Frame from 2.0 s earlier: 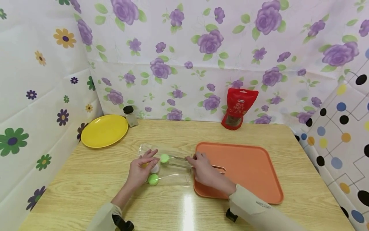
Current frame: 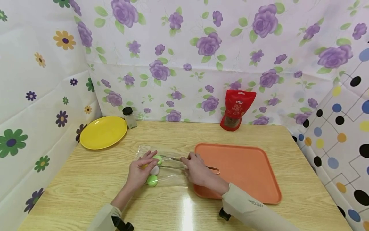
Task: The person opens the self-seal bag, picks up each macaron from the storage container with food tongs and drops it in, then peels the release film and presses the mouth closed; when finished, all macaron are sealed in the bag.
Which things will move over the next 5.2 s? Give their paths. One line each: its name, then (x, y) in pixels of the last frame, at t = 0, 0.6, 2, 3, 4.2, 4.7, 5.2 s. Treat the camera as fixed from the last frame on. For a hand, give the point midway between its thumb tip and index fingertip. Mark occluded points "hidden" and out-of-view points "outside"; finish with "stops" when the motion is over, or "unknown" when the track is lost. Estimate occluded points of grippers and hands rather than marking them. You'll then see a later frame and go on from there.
metal food tongs: (189, 165) (201, 168) (269, 175) (295, 191) (292, 195) stops
right hand: (180, 164) (192, 165) (263, 172) (287, 180) (234, 182) (177, 186) (169, 181)

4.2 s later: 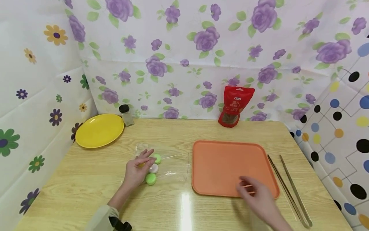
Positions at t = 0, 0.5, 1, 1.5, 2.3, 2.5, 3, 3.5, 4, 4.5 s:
clear self-seal bag with macarons: (161, 167) (161, 168) (161, 168) (161, 169) (161, 168) (164, 166) (165, 166) (161, 169) (178, 160) (195, 186)
green macaron: (156, 158) (156, 158) (156, 158) (156, 158) (156, 158) (156, 158) (157, 159) (156, 162) (171, 168) (188, 199)
left hand: (153, 159) (155, 162) (156, 160) (154, 158) (169, 144) (177, 146) (178, 150) (162, 139) (150, 141) (163, 168)
right hand: (233, 179) (176, 184) (167, 179) (167, 177) (165, 179) (165, 180) (164, 180) (178, 173) (199, 151) (217, 167)

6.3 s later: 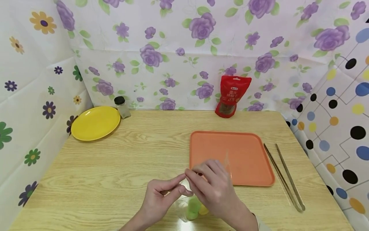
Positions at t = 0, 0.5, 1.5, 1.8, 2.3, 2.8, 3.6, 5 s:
clear self-seal bag with macarons: (205, 192) (204, 193) (204, 194) (204, 193) (203, 193) (201, 192) (198, 191) (197, 190)
thin clear release film strip: hidden hidden hidden hidden hidden (222, 159) (295, 161) (283, 169)
left hand: (184, 179) (185, 181) (186, 182) (188, 184) (188, 183) (181, 178) (173, 174) (176, 173)
right hand: (185, 172) (190, 172) (187, 175) (191, 174) (195, 171) (228, 148) (312, 128) (286, 147)

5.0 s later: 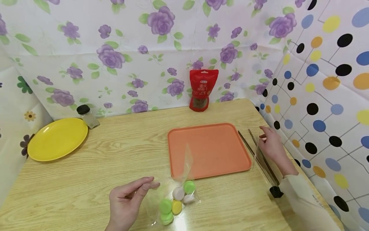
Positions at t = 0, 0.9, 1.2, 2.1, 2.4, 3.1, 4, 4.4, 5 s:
clear self-seal bag with macarons: (174, 191) (174, 191) (172, 191) (175, 183) stops
green macaron: (166, 206) (166, 206) (164, 205) (166, 198) stops
left hand: (150, 179) (149, 179) (139, 174) (137, 167) (136, 171) (136, 173) (136, 171) (136, 171) (140, 172)
right hand: (256, 132) (190, 150) (189, 156) (197, 157) (198, 159) (201, 160) stops

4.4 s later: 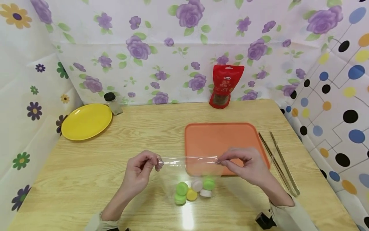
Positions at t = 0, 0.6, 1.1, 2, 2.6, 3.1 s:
left hand: (155, 161) (159, 163) (164, 163) (164, 171) (160, 169) unknown
right hand: (218, 160) (219, 160) (201, 160) (195, 166) (219, 165) unknown

